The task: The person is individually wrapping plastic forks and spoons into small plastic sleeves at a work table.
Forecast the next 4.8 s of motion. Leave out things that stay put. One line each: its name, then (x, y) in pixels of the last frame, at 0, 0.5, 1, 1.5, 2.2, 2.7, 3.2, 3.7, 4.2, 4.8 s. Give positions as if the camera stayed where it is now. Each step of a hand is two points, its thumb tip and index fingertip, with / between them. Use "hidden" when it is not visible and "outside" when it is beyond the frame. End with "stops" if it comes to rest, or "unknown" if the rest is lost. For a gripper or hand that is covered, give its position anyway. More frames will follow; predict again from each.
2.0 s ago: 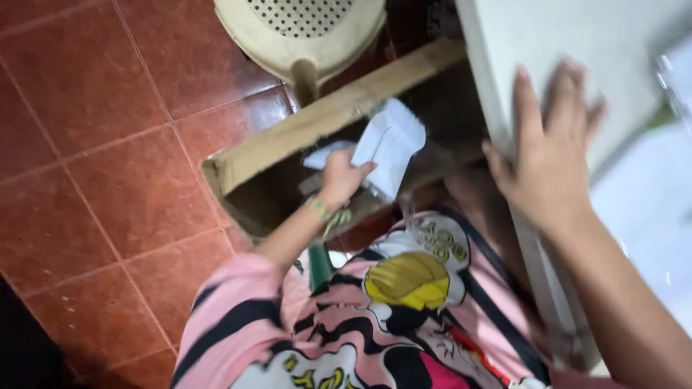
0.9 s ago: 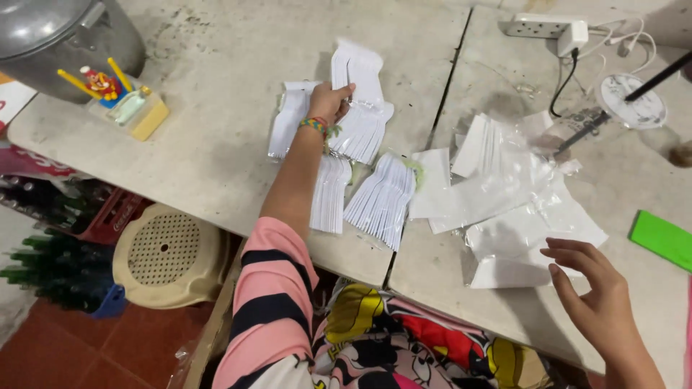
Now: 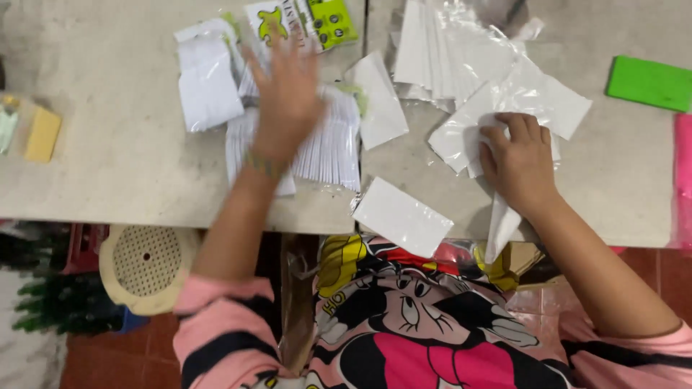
pink packet of plastic sleeves: (684, 178) (684, 178) (684, 178) (684, 178) outside outside outside outside outside outside
white napkin in clear sleeve: (402, 216) (478, 194) (539, 59) hidden hidden hidden hidden hidden hidden hidden
white napkin in clear sleeve: (502, 224) (513, 217) (490, 147) (504, 140) hidden hidden hidden hidden hidden hidden
left hand: (317, 94)/(313, 35) (442, 214)/(428, 196) (473, 123)/(480, 53) (459, 120)/(455, 98) (499, 165)/(520, 127) (497, 165)/(516, 129) (496, 164)/(514, 129) (495, 162)/(512, 128) stops
right hand: (485, 145)/(486, 133) (515, 136)/(520, 166) (492, 81)/(503, 86) (514, 82)/(517, 74) outside outside outside outside outside outside

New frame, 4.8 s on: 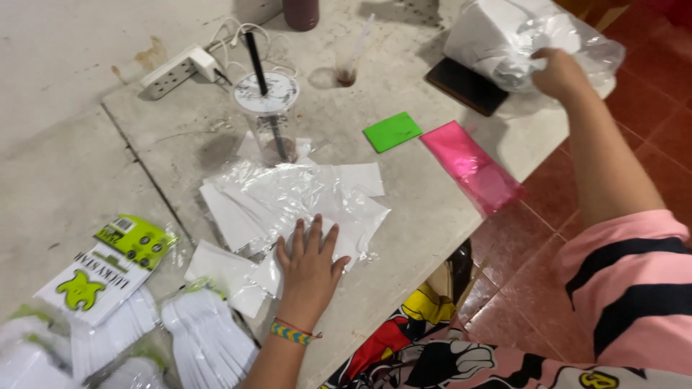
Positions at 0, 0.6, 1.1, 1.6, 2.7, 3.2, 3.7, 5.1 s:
smartphone in brown case: (467, 86) (467, 86) (467, 86) (467, 86) (467, 86) (467, 86) (467, 86) (308, 197)
clear lidded cup with black straw: (271, 117) (271, 117) (271, 117) (271, 117) (271, 117) (271, 117) (284, 93) (310, 101)
clear plastic sleeve: (554, 117) (303, 199) (313, 195) (469, 90) hidden hidden hidden hidden
left hand: (348, 258)/(336, 227) (305, 239)/(309, 218) (306, 250)/(303, 237) (300, 245)/(307, 226) (313, 254)/(311, 241) unknown
right hand: (542, 78)/(531, 59) (382, 164)/(373, 159) (369, 220)/(321, 215) (492, 63)/(490, 52) unknown

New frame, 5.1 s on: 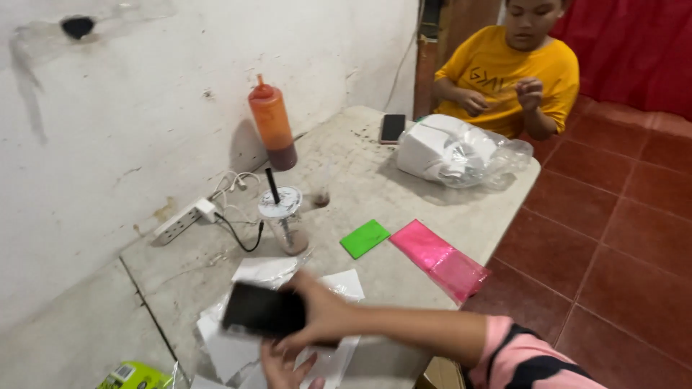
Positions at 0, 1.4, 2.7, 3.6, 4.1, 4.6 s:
smartphone in brown case: (276, 313) (213, 342) stops
left hand: (320, 373)/(275, 326) outside/(196, 347) (238, 387)/(202, 348) (227, 373)/(191, 351) (225, 376)/(191, 352) (232, 375)/(188, 353)
right hand: (285, 341)/(283, 284) (230, 332)/(202, 353) (248, 381)/(212, 359) (252, 387)/(215, 358) (255, 377)/(215, 352) outside/(213, 352)

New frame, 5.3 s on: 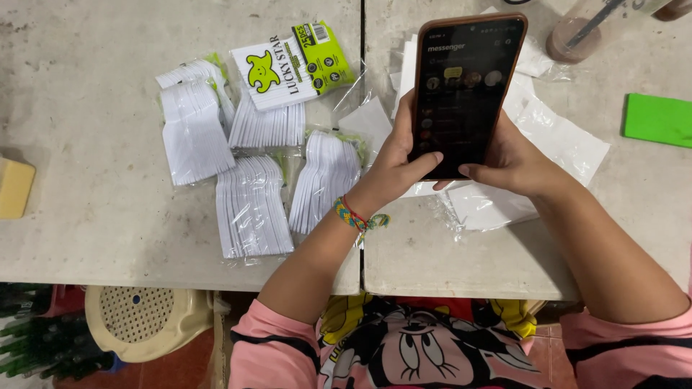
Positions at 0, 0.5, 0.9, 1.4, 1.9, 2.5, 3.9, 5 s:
smartphone in brown case: (464, 97) (466, 95) (473, 101) (464, 96) (464, 98) (462, 97) (461, 96) (443, 150)
left hand: (435, 148)/(428, 79) (442, 171)/(432, 84) (453, 178)/(441, 93) (430, 165)/(430, 82) (427, 167)/(429, 82) (430, 164)/(428, 86) (446, 174)/(428, 84) (438, 166)/(442, 149)
right hand: (455, 180)/(456, 95) (450, 183)/(459, 101) (495, 122)/(451, 114) (474, 148)/(453, 99) (454, 174)/(454, 98) (452, 172)/(451, 96) (472, 143)/(454, 101) (441, 138)/(455, 138)

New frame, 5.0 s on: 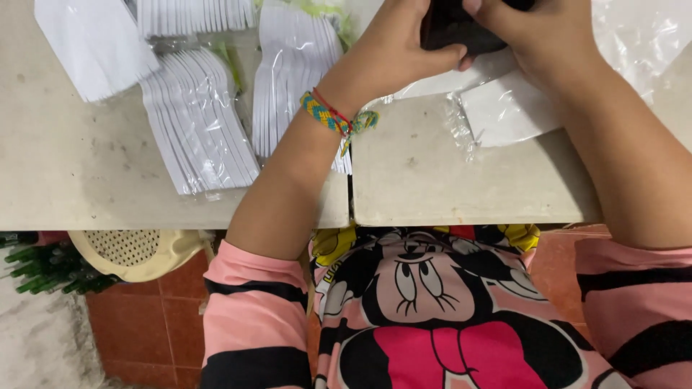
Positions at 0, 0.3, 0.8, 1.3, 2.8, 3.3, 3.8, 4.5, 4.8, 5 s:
smartphone in brown case: (470, 22) (468, 13) outside outside outside outside outside outside outside outside
left hand: (461, 49)/(470, 18) (451, 20)/outside outside (437, 17)/outside (434, 32)/outside (441, 23)/outside (440, 15)/outside (438, 20)/outside stops
right hand: outside outside (485, 11)/outside (475, 8)/outside (498, 25)/outside (496, 12)/outside (486, 27)/outside (481, 15)/outside (470, 36)/outside (473, 26)/outside

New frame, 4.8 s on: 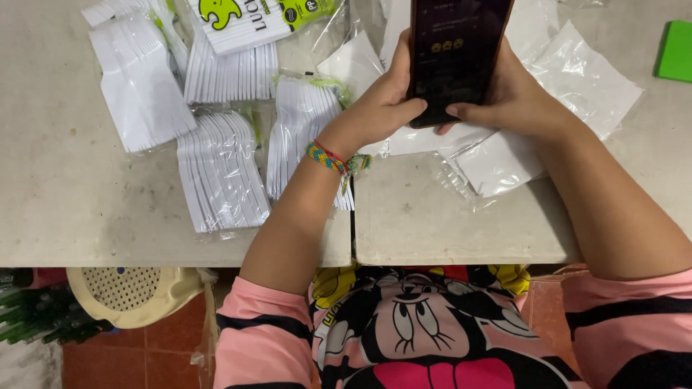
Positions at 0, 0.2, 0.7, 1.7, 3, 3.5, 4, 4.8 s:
smartphone in brown case: (456, 55) (456, 54) (456, 52) (460, 35) (461, 34) (460, 33) (459, 37) (458, 52)
right hand: (449, 109)/(462, 11) (450, 103)/(458, 16) (449, 111)/(456, 21) (452, 102)/(454, 25) (452, 95)/(452, 32) (471, 106)/(456, 33) (469, 98)/(452, 38) (471, 92)/(452, 40)

